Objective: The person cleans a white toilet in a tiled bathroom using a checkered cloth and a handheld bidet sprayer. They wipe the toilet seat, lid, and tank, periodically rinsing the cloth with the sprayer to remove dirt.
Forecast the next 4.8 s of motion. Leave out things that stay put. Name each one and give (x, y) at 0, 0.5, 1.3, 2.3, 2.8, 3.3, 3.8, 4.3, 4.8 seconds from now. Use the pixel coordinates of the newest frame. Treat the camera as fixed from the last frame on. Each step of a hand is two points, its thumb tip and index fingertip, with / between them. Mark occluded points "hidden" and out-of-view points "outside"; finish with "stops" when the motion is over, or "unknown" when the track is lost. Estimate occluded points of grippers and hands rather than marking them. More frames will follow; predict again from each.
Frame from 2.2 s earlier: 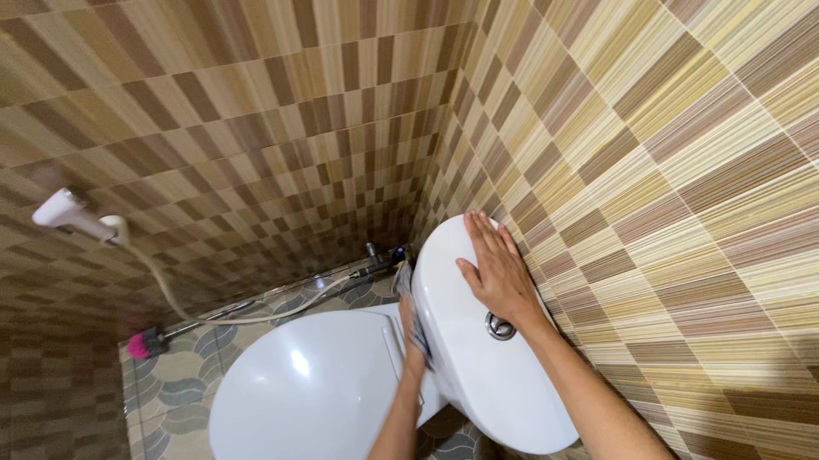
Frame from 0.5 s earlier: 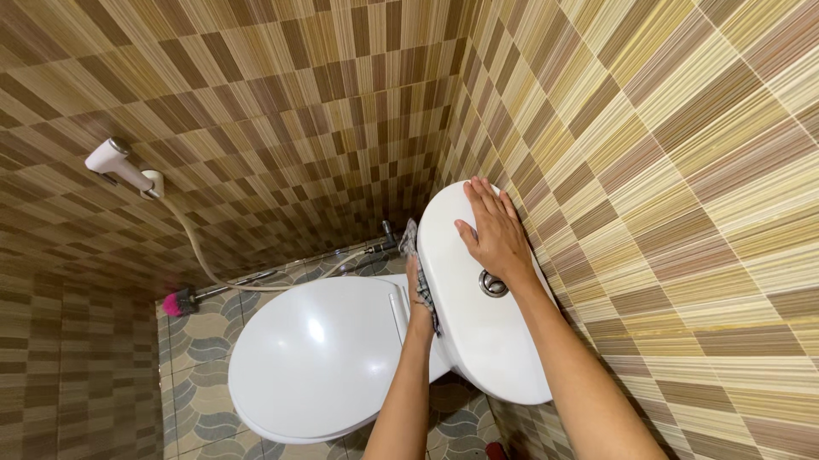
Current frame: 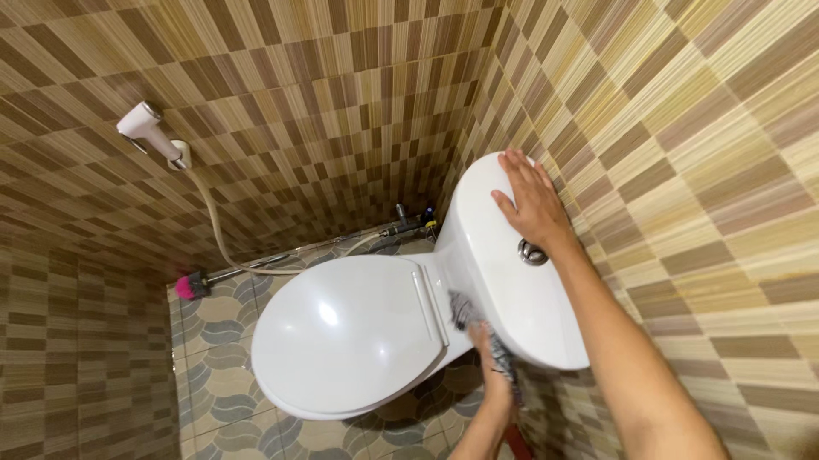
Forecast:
gray checkered cloth: (484, 337) (470, 305) (491, 268) (500, 345) (487, 352) (476, 352) (399, 331) (383, 309) (390, 261)
left hand: (480, 325)/(466, 321) (471, 291)/(451, 275) (514, 299)/(500, 256) (495, 293)/(494, 242) (499, 303)/(498, 254) (499, 303)/(500, 253) (369, 290)/(367, 256) (374, 335)/(377, 312) (383, 275)/(385, 255)
right hand: (494, 191)/(504, 154) (539, 287)/(559, 249) (549, 290)/(578, 254) (545, 354)/(568, 342) (529, 332)/(517, 321) (519, 339)/(508, 333) (403, 312)/(436, 310) (379, 331)/(398, 305) (386, 269)/(399, 249)

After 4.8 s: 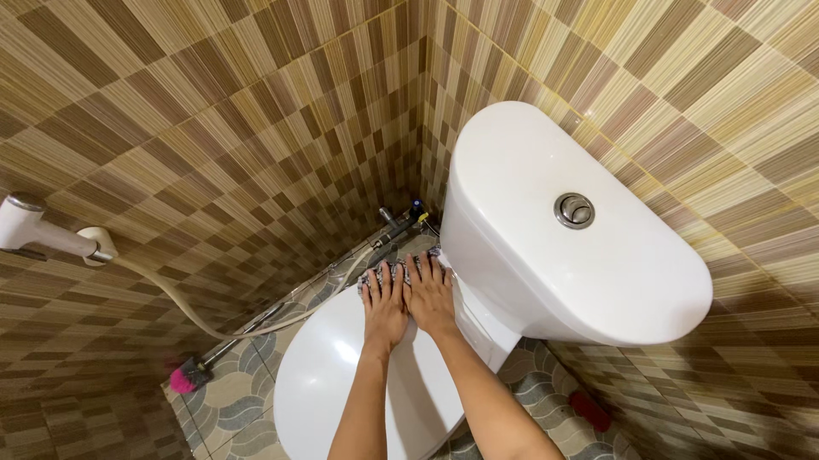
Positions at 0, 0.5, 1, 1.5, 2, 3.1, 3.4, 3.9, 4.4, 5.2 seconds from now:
gray checkered cloth: (406, 273) (421, 304) (426, 382) (370, 294) (350, 317) (321, 344) (335, 323) (415, 270) (360, 311) (372, 406)
left hand: (404, 292)/(398, 268) (431, 339)/(424, 310) (433, 440)/(422, 398) (382, 330)/(369, 300) (365, 361)/(351, 331) (328, 367)/(308, 352) (342, 332)/(321, 316) (422, 273)/(409, 256) (371, 322)/(352, 298) (416, 422)/(382, 417)
right hand: (405, 284)/(411, 255) (431, 328)/(440, 293) (429, 420)/(432, 372) (375, 319)/(371, 283) (357, 350)/(350, 315) (315, 364)/(313, 342) (329, 327)/(333, 309) (420, 260)/(428, 252) (362, 308)/(354, 279) (398, 429)/(364, 417)

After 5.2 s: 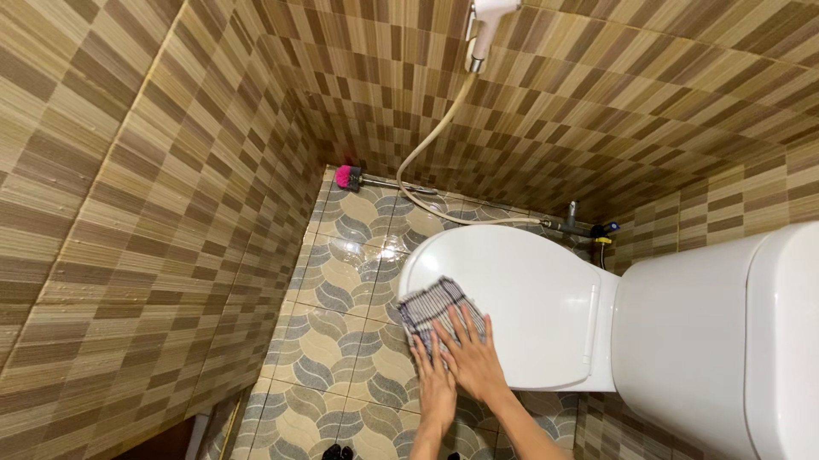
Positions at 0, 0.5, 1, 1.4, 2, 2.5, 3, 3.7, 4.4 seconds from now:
gray checkered cloth: (438, 318) (437, 273) (481, 246) (525, 298) (453, 352) (482, 356) (539, 337) (437, 354) (310, 311)
left hand: (448, 360)/(430, 331) (431, 300)/(409, 270) (480, 246)/(474, 218) (517, 315)/(525, 285) (433, 371)/(453, 343) (463, 382)/(478, 347) (541, 362)/(560, 332) (409, 351)/(413, 339) (313, 293)/(313, 289)
right hand: (441, 350)/(434, 318) (417, 275)/(412, 247) (484, 228)/(490, 211) (528, 294)/(542, 269) (447, 351)/(473, 331) (477, 363)/(501, 338) (551, 347)/(572, 332) (426, 361)/(456, 340) (420, 345)/(424, 296)

